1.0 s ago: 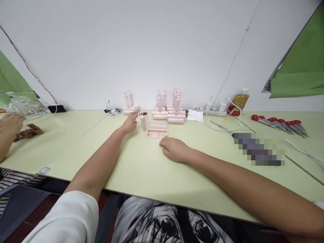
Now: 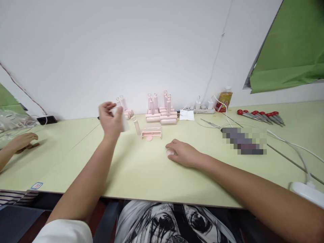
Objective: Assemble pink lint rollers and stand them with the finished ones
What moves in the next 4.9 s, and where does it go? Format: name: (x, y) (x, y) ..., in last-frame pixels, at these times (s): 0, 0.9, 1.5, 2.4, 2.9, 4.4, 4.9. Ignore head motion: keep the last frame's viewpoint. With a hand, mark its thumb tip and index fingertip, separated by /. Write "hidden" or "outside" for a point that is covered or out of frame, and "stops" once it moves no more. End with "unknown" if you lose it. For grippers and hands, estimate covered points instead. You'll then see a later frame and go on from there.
white lint paper roll: (121, 119) (172, 147) (168, 145) (167, 143) (167, 142) (179, 134) (173, 139)
round pink end cap: (170, 153) (177, 133) (172, 135) (171, 132) (169, 130) (185, 123) hidden
round pink end cap: (149, 138) (149, 138) (149, 138) hidden hidden (157, 145) (158, 149)
left hand: (121, 108)/(112, 104) (177, 150)/(175, 140) (175, 145)/(171, 138) (174, 143)/(170, 135) (173, 140)/(169, 133) (159, 147)/(155, 147) (154, 142)/(154, 140)
right hand: (171, 155)/(167, 151) (180, 134)/(174, 131) (176, 137)/(169, 131) (179, 139)/(187, 114) (171, 147)/(170, 124) (180, 133)/(183, 119) (178, 139)/(180, 134)

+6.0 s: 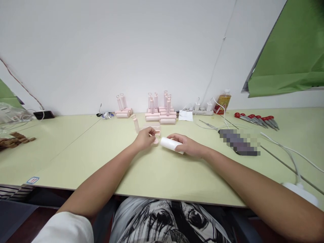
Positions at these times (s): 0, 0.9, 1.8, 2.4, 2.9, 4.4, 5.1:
white lint paper roll: (172, 145) (170, 146) (166, 149) (165, 148) (167, 150) (173, 140) (173, 142)
round pink end cap: (156, 141) (161, 137) (157, 138) (157, 137) hidden (169, 129) (170, 130)
pink roller holder frame: (153, 133) (153, 133) (153, 133) (153, 133) (153, 133) (154, 136) (161, 130)
left hand: (154, 138)/(155, 136) (162, 134)/(163, 132) (162, 131)/(158, 134) (153, 126)/(164, 127) (159, 134)/(169, 131) (153, 142)/(151, 140) (158, 140)/(161, 128)
right hand: (175, 149)/(167, 141) (173, 154)/(166, 144) (168, 157)/(162, 149) (166, 155)/(162, 147) (167, 156)/(162, 149) (170, 140)/(171, 136) (169, 145)/(170, 128)

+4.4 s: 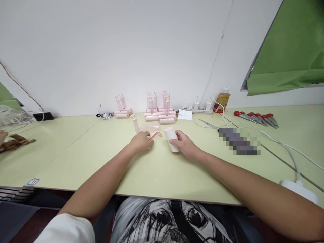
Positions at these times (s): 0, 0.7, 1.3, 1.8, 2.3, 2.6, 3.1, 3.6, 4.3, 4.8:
white lint paper roll: (172, 140) (172, 141) (173, 137) (172, 136) (175, 132) (173, 133) (173, 139) (174, 141) (173, 143) (173, 143)
pink roller holder frame: (154, 136) (161, 130) (164, 131) (164, 131) (167, 128) (166, 130) (166, 143) (172, 152) (173, 154) (173, 155)
left hand: (153, 142)/(151, 140) (157, 140)/(161, 128) (163, 142)/(163, 123) (163, 143)/(161, 124) (175, 146)/(172, 138) (175, 147)/(169, 142) (171, 144)/(166, 147) (167, 137)/(171, 147) (166, 137)/(163, 142) (165, 138)/(166, 147)
right hand: (169, 140)/(170, 136) (169, 145)/(170, 127) (169, 141)/(174, 122) (168, 142)/(173, 122) (175, 131)/(181, 121) (174, 132)/(179, 123) (170, 142)/(167, 132) (169, 143)/(171, 145) (168, 147)/(170, 147) (168, 147)/(168, 144)

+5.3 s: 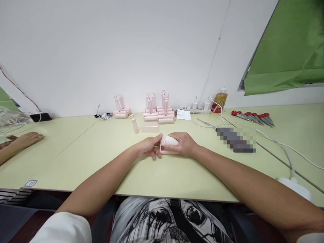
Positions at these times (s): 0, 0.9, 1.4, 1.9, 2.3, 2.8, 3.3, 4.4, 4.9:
pink roller holder frame: (170, 151) (170, 150) (169, 150) (167, 148) (164, 145) (164, 144) (166, 144) stops
left hand: (163, 134)/(166, 145) (165, 134)/(162, 137) (160, 131)/(161, 138) (162, 135)/(159, 140) (162, 134)/(154, 135) (161, 133)/(153, 132) (160, 131)/(160, 133) (169, 140)/(165, 139) (169, 140)/(165, 139)
right hand: (165, 148)/(167, 143) (168, 141)/(172, 142) (169, 143)/(166, 140) (169, 146)/(164, 137) (168, 146)/(162, 137) (168, 144)/(162, 136) (170, 145)/(165, 137) (168, 146)/(163, 137) (168, 147)/(163, 136)

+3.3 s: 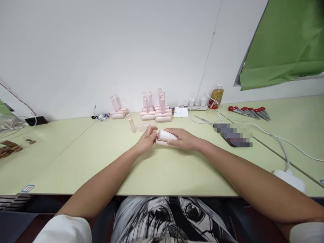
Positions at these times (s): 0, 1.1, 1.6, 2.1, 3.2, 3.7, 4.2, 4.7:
pink roller holder frame: (164, 142) (166, 144) (166, 144) (167, 139) (171, 137) hidden hidden hidden
pink roller handle with loop: (132, 124) (132, 124) (132, 124) (130, 122) (151, 128) (161, 134) (161, 134) (161, 137)
left hand: (157, 130)/(158, 131) (167, 138)/(163, 138) (167, 138)/(163, 138) (135, 122)/(127, 116) (148, 121)/(142, 120) (155, 123)/(154, 131) (159, 128)/(156, 132) (161, 136)/(156, 143)
right hand: (168, 143)/(163, 136) (166, 145)/(160, 135) (166, 145)/(161, 135) (169, 138)/(167, 132) (166, 140)/(165, 125) (167, 139)/(167, 137) (164, 141)/(166, 141) (164, 143)/(163, 140)

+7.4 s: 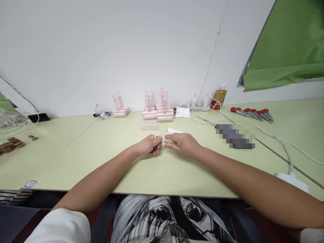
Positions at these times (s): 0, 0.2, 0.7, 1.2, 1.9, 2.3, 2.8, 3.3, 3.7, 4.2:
white lint paper roll: (175, 132) (175, 132) (175, 132) (175, 132) (175, 133) (176, 127) (176, 128) (175, 131) (174, 133) (163, 113)
pink roller holder frame: hidden hidden hidden (169, 134) (173, 138) (174, 132) (173, 133) (171, 136) (169, 137) (161, 121)
pink roller handle with loop: (164, 140) (163, 140) (164, 142) (164, 144) (165, 146) (163, 135) (163, 135) (163, 138) (162, 138) (155, 126)
left hand: (164, 136)/(157, 149) (165, 136)/(158, 149) (166, 139)/(156, 151) (167, 148)/(167, 143) (164, 151)/(162, 146) (163, 139)/(162, 137) (164, 139)/(162, 138) (164, 141)/(162, 141) (163, 143)/(163, 139) (158, 127)/(159, 124)
right hand: (166, 144)/(164, 139) (166, 145)/(164, 139) (165, 147)/(163, 142) (165, 150)/(166, 147) (173, 137)/(175, 131) (175, 127)/(174, 130) (174, 128)/(172, 129) (170, 137)/(171, 132) (168, 140)/(169, 133) (173, 122)/(167, 123)

